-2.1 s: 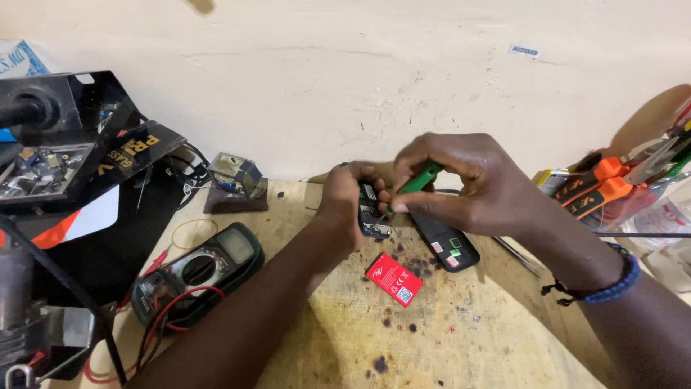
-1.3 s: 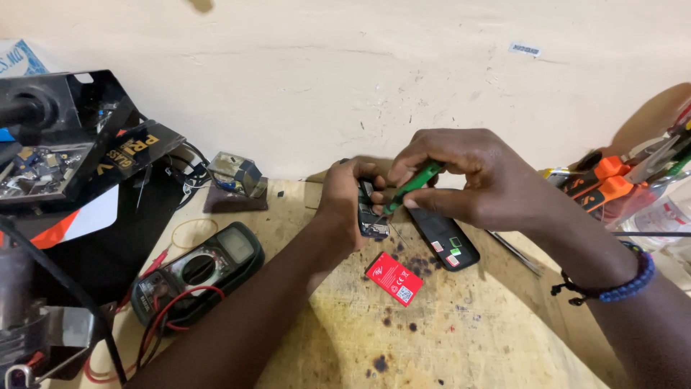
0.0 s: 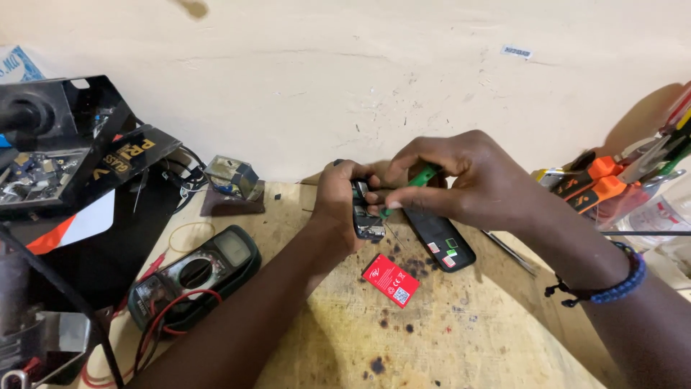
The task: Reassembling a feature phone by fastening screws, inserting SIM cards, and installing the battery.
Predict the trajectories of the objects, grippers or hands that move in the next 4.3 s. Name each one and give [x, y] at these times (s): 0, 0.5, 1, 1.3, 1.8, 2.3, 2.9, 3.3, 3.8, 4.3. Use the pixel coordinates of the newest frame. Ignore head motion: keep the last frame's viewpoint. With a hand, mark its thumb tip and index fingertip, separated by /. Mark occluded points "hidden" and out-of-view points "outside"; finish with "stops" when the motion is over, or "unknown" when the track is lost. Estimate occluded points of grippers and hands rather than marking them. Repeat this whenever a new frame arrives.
black feature phone body: [365, 210] [365, 209] [368, 205] [374, 191] [379, 194] [380, 185] [387, 189] [392, 198] [408, 209] [401, 197]
green-handled screwdriver: [402, 194] [402, 193] [411, 183] [454, 179] [444, 189] [450, 187] [472, 142] [478, 114] stops
left hand: [364, 176]/[369, 181] [367, 172]/[369, 176] [367, 168]/[374, 171] [385, 161]/[396, 152] [395, 166]/[407, 158] [404, 174]/[406, 160] [393, 180]/[382, 162] [394, 188]/[387, 180] [396, 204]/[410, 186] [417, 194]/[414, 148]
right hand: [390, 208]/[383, 187] [402, 205]/[384, 180] [404, 197]/[378, 155] [453, 193]/[435, 180] [441, 205]/[431, 197] [449, 201]/[438, 192] [461, 149]/[460, 122] [462, 116]/[484, 94] [463, 110]/[484, 90] [463, 108]/[486, 90]

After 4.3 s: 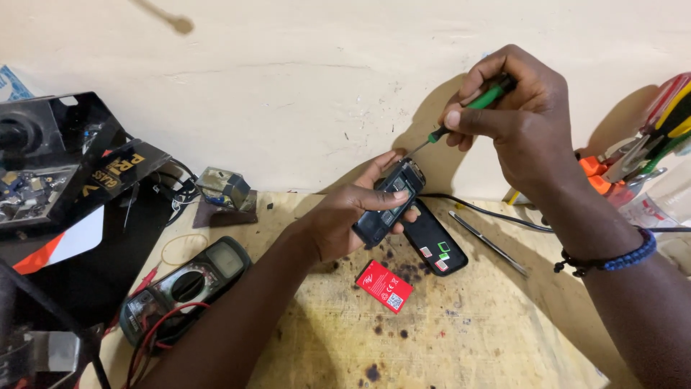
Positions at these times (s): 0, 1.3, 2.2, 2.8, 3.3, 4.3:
black feature phone body: [390, 202] [367, 217] [369, 218] [372, 221] stops
green-handled screwdriver: [455, 120] [444, 132] [438, 134] [429, 138] [418, 146] [405, 158]
left hand: [404, 199]/[401, 153] [389, 170]/[389, 169] [391, 167]/[389, 169] [403, 185]/[403, 170] [402, 183]/[399, 170] [395, 186]/[393, 176]
right hand: [445, 113]/[466, 96] [436, 123]/[452, 109] [432, 127]/[448, 112] [419, 135]/[441, 118] [404, 147]/[424, 132] [400, 158]/[402, 149]

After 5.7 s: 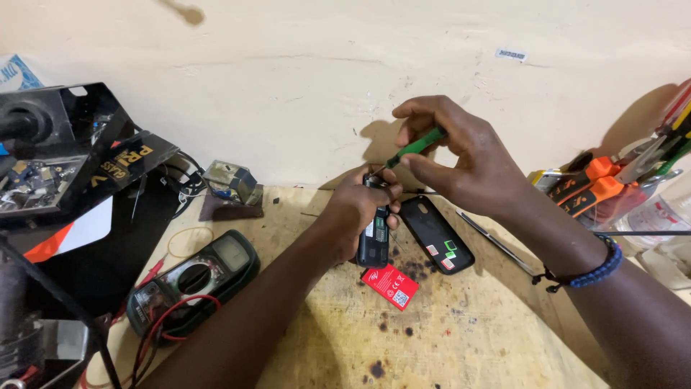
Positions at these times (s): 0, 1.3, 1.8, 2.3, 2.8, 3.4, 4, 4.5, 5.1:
black feature phone body: [375, 223] [374, 224] [374, 174] [377, 170] [375, 201] [378, 234] [387, 277] stops
green-handled screwdriver: [409, 150] [418, 146] [457, 141] [482, 224] [491, 247] [495, 253] stops
black phone back cover: [436, 234] [436, 234] [436, 234] [436, 234] [436, 234] [440, 235] [439, 236] [432, 229] [394, 210]
green SIM adapter: [450, 250] [450, 250] [450, 250] [450, 250] [450, 250] [450, 250] [450, 250] [444, 243] [404, 229]
small red and white SIM card: [432, 251] [432, 251] [432, 251] [432, 251] [432, 251] [432, 251] [432, 251] [425, 244] [387, 227]
small red and white SIM card: [448, 264] [448, 264] [448, 264] [448, 264] [448, 264] [448, 264] [448, 264] [437, 259] [397, 244]
left hand: [400, 191]/[393, 181] [404, 193]/[396, 182] [399, 167]/[396, 179] [385, 172]/[386, 141] [390, 177]/[391, 159] [391, 205]/[386, 199] [392, 249]/[395, 244] [401, 231]/[401, 231] [382, 191]/[377, 182]
right hand: [407, 157]/[397, 113] [409, 151]/[405, 110] [444, 151]/[435, 102] [459, 216]/[453, 203] [472, 237]/[460, 215] [434, 218]/[450, 214] [430, 215]/[429, 199] [435, 207]/[425, 194] [409, 211]/[395, 198]

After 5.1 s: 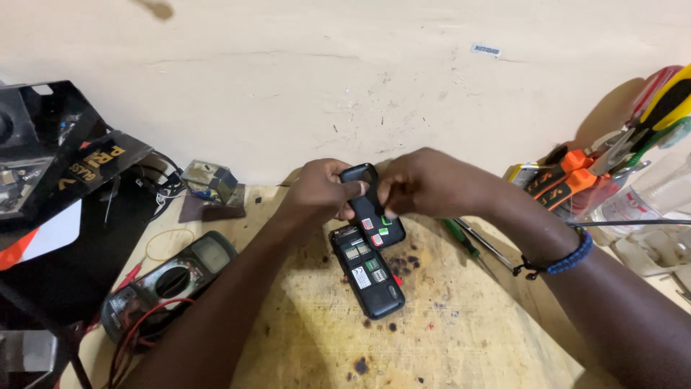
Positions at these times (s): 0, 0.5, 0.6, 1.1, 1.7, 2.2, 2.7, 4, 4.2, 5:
black phone back cover: [373, 206] [373, 204] [373, 204] [375, 203] [380, 202] [397, 228] stops
green SIM adapter: [384, 225] [386, 218] [386, 217] [388, 211] hidden hidden [387, 163] [377, 160] stops
small red and white SIM card: [367, 224] [369, 222] [369, 222] [372, 222] [378, 221] [397, 245] stops
small red and white SIM card: [377, 240] [381, 237] [380, 238] [383, 237] [389, 236] [407, 256] stops
left hand: [362, 187]/[358, 179] [362, 186]/[356, 180] [362, 188]/[357, 181] [361, 187]/[357, 180] [367, 183]/[361, 174] [373, 175]/[380, 164] [377, 166]/[382, 162] [370, 163]/[371, 152] stops
right hand: [389, 207]/[375, 194] [388, 215]/[389, 205] [389, 213]/[392, 206] [391, 206]/[391, 202] [399, 211]/[400, 204] [401, 188]/[399, 182] [389, 174]/[386, 161] [387, 162]/[378, 158] stops

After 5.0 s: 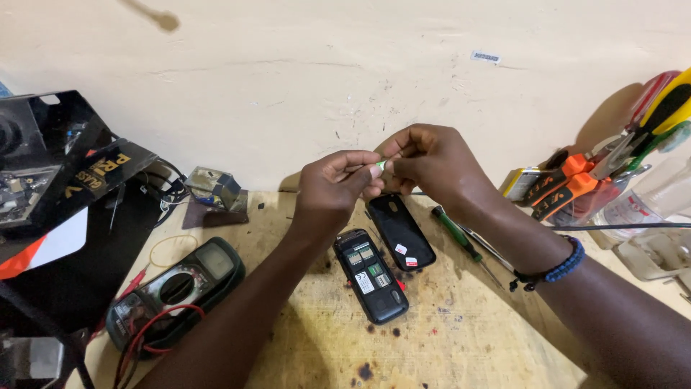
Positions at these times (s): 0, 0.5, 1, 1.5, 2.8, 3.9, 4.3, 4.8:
black feature phone body: [370, 276] [370, 276] [370, 276] [370, 276] [370, 276] [371, 272] [386, 225] [417, 199]
green SIM adapter: [381, 164] [381, 162] [380, 163] hidden [385, 157] [391, 150] [389, 148] [405, 145]
left hand: [373, 167]/[377, 155] [375, 165]/[377, 154] [371, 164]/[376, 160] [364, 169]/[376, 171] [358, 179]/[366, 184] [339, 290]/[374, 243] [380, 234]/[379, 215] [406, 198]/[412, 193]
right hand: [388, 169]/[380, 159] [386, 172]/[380, 167] [379, 169]/[376, 167] [378, 170]/[381, 174] [393, 162]/[391, 163] [397, 158]/[384, 148] [403, 144]/[394, 138] [420, 132]/[419, 137]

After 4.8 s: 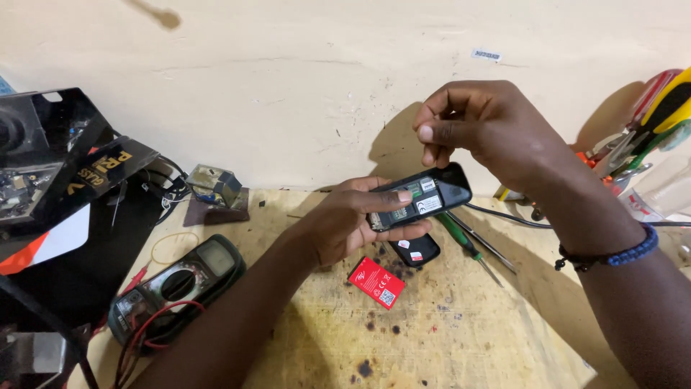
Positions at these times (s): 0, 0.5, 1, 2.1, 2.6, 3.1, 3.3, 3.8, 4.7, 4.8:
black feature phone body: [418, 198] [376, 181] [361, 181] [349, 173] [354, 179] [365, 183] [365, 184] [369, 186] [357, 182] [357, 182]
green SIM adapter: [405, 144] [421, 141] hidden [384, 162] [391, 158] [369, 188] [366, 192] [367, 195] hidden hidden
left hand: [406, 196]/[413, 191] [393, 199]/[400, 167] [395, 183]/[388, 164] [379, 169]/[371, 147] [339, 130]/[382, 153] [336, 142]/[382, 148] [348, 135]/[378, 141] [346, 139]/[379, 145] [336, 128]/[356, 139] [335, 128]/[356, 138]
right hand: [421, 130]/[419, 136] [416, 152]/[411, 147] [405, 194]/[402, 172] [388, 160]/[383, 156] [396, 157]/[394, 156] [375, 183]/[369, 184] [372, 186]/[369, 183] [375, 190]/[372, 188] [360, 185]/[355, 180] [358, 188]/[356, 179]

